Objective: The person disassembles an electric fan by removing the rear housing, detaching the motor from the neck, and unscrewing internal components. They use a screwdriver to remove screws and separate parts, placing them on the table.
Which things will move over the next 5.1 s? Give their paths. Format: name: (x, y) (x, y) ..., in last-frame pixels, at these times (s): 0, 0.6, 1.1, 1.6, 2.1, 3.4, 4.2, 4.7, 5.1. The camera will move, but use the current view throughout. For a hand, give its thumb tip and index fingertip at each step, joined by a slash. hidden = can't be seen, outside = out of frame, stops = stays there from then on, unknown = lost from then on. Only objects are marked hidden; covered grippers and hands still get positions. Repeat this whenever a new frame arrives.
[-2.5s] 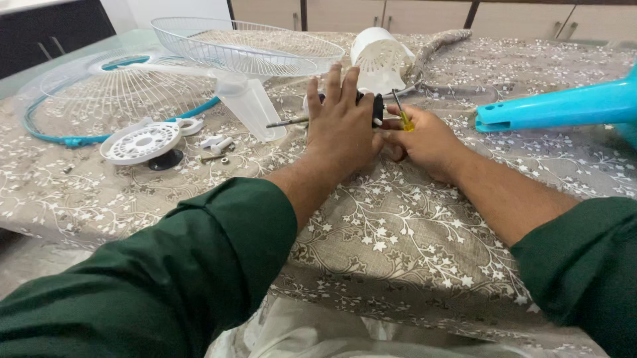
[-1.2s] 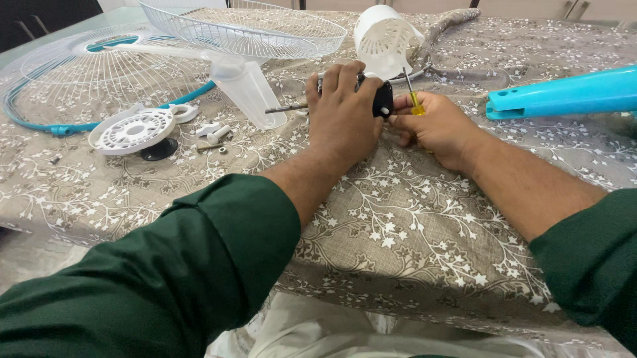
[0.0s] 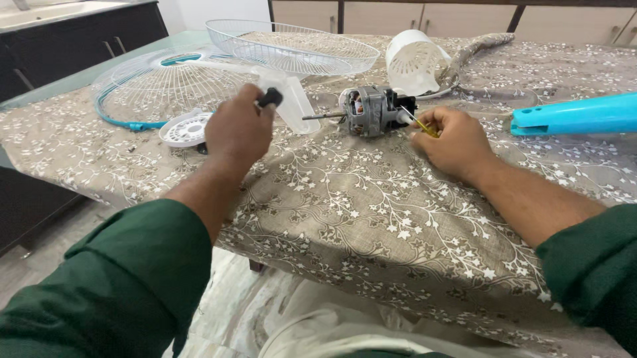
yellow-handled screwdriver: (423, 126) (456, 125) hidden hidden hidden (498, 126) stops
black gearbox cover: (270, 97) (239, 143) stops
white plastic gear shaft: (404, 116) (404, 116) (404, 116) (404, 116) (405, 118) (396, 124) (383, 93) (353, 85) (352, 85)
left hand: (271, 107)/(262, 99) (240, 157)/(230, 144) (353, 107)/(330, 87) (382, 127)/(341, 108) (378, 128)/(342, 110) (389, 118)/(367, 79) (371, 94)/(370, 82) (344, 82)/(346, 87) (346, 85)/(342, 83)
right hand: (413, 139)/(422, 129) (458, 143)/(462, 115) (431, 142)/(435, 135) (427, 125)/(434, 130) (412, 113)/(407, 130) (407, 141)/(410, 142) (428, 94)/(426, 104) (410, 99)/(404, 93) (416, 92)/(415, 93)

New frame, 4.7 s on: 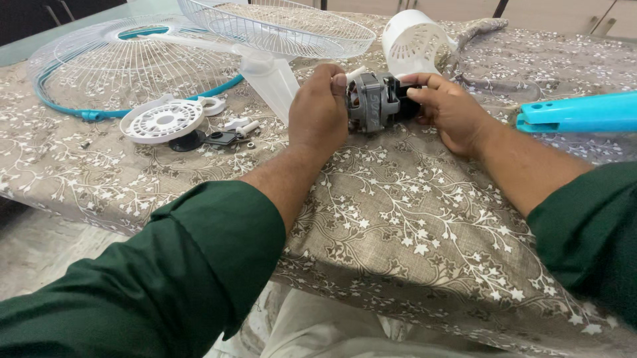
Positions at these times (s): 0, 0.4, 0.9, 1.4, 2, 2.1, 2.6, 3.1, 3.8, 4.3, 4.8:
grey fan motor with black gearbox and white neck bracket: (376, 101) (377, 101) (378, 107) (376, 107) (374, 106) (375, 107) (372, 109) (368, 114) (365, 113) (371, 114) (378, 99)
white plastic gear shaft: (350, 76) (350, 76) (349, 79) (347, 76) (342, 77) (342, 77) (337, 78) (319, 93) (241, 150) stops
left hand: (339, 71)/(340, 76) (341, 74)/(336, 72) (345, 83)/(345, 73) (369, 95)/(340, 71) (364, 91)/(336, 70) (363, 89)/(336, 70) (364, 89)/(327, 73) (314, 94)/(307, 85) (255, 161)/(237, 136) (276, 139)/(249, 113) (429, 126)/(353, 70)
right hand: (412, 92)/(404, 85) (418, 84)/(416, 85) (419, 88)/(402, 103) (414, 95)/(398, 111) (416, 106)/(395, 98) (412, 114)/(392, 99) (411, 116)/(394, 104) (420, 101)/(406, 108) (417, 103)/(410, 128) (418, 104)/(416, 132) (467, 140)/(490, 138)

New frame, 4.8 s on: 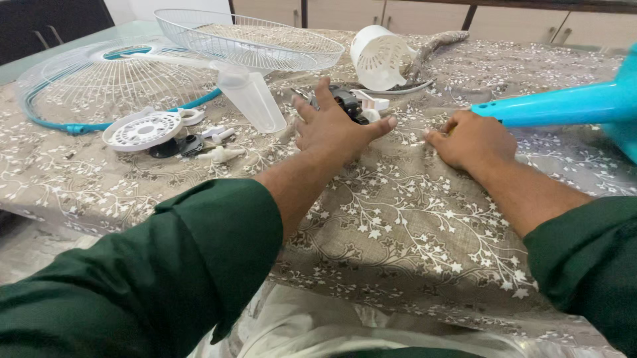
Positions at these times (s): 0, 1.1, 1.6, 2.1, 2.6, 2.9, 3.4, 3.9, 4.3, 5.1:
grey fan motor with black gearbox and white neck bracket: (343, 103) (368, 98) (355, 101) (357, 100) (355, 97) stops
yellow-handled screwdriver: hidden (458, 114) (453, 112) (383, 138) (391, 128) stops
left hand: (388, 125)/(320, 78) (375, 115)/(367, 72) (336, 126)/(337, 80) (353, 131)/(341, 91) (355, 117)/(334, 89) (351, 116)/(332, 89) (354, 118)/(333, 91) stops
right hand: (426, 137)/(447, 135) (459, 123)/(467, 111) (457, 121)/(466, 111) (391, 153)/(391, 147) (392, 144)/(393, 130) (396, 139)/(398, 133) (398, 134)/(402, 154) (399, 136)/(392, 151) (397, 137)/(396, 135) (395, 122)/(403, 134)

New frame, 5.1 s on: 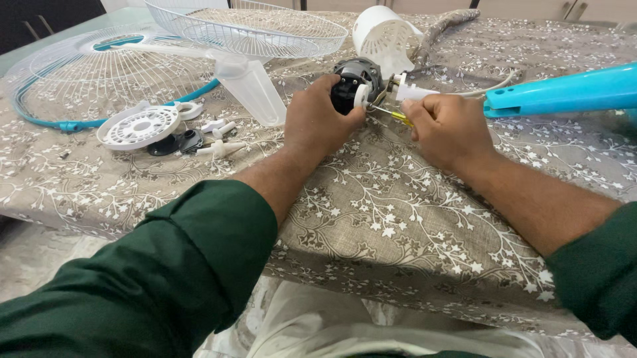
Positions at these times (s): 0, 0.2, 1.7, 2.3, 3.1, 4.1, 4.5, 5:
yellow-handled screwdriver: (398, 116) (397, 113) (408, 115) (401, 112) (396, 116) (399, 101) (404, 100) (398, 99)
right hand: (403, 111)/(412, 123) (401, 116)/(414, 122) (418, 123)/(411, 102) (413, 113)/(414, 108) (402, 119)/(407, 101) (379, 101)/(375, 115) (377, 108)/(377, 114) (378, 110)/(381, 114)

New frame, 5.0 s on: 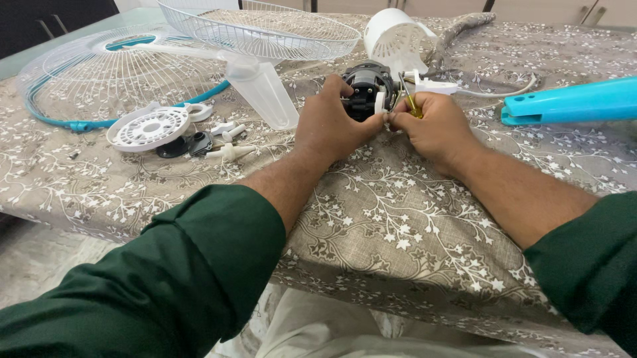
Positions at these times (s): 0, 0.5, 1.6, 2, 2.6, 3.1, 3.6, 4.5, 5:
yellow-handled screwdriver: (412, 104) (413, 102) (441, 114) (437, 120) (426, 137) (415, 137) (431, 134) (449, 116) (440, 123)
left hand: (382, 119)/(346, 93) (380, 119)/(348, 90) (384, 119)/(356, 75) (402, 138)/(402, 119) (394, 148)/(390, 143) (391, 149)/(382, 147) (391, 149)/(382, 146) (327, 119)/(310, 97) (374, 124)/(350, 90)
right hand: (390, 116)/(393, 119) (401, 114)/(403, 127) (417, 133)/(419, 129) (415, 135)/(416, 126) (418, 147)/(415, 129) (398, 145)/(411, 135) (419, 147)/(434, 151) (425, 128)/(447, 112) (415, 138)/(438, 113)

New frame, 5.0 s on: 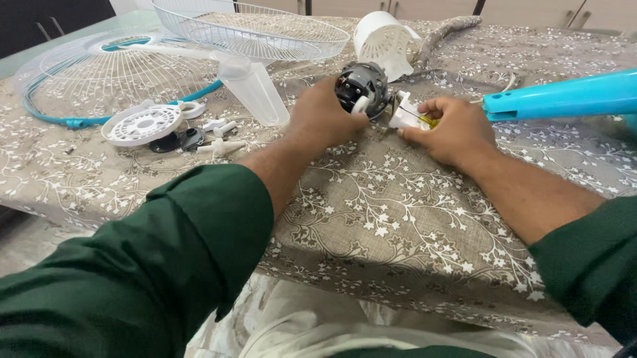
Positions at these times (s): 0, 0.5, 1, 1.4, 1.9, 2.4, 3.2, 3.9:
grey fan motor with black gearbox and white neck bracket: (361, 89) (352, 87) (358, 91) (352, 88) (360, 91) (383, 100) (397, 113) (409, 125)
yellow-handled screwdriver: (426, 120) (408, 138) (431, 118) (414, 86) (331, 68) (384, 93) (294, 80) (343, 94)
left hand: (362, 122)/(340, 89) (333, 109)/(310, 66) (355, 112)/(334, 80) (416, 115)/(396, 101) (365, 100)/(332, 111) (408, 120)/(381, 137) (298, 73)/(313, 89) (343, 82)/(351, 86)
right hand: (402, 135)/(424, 111) (376, 153)/(400, 128) (423, 125)/(426, 110) (405, 87)/(396, 90) (378, 125)/(416, 100) (412, 95)/(422, 92) (406, 138)/(403, 102) (450, 136)/(419, 95)

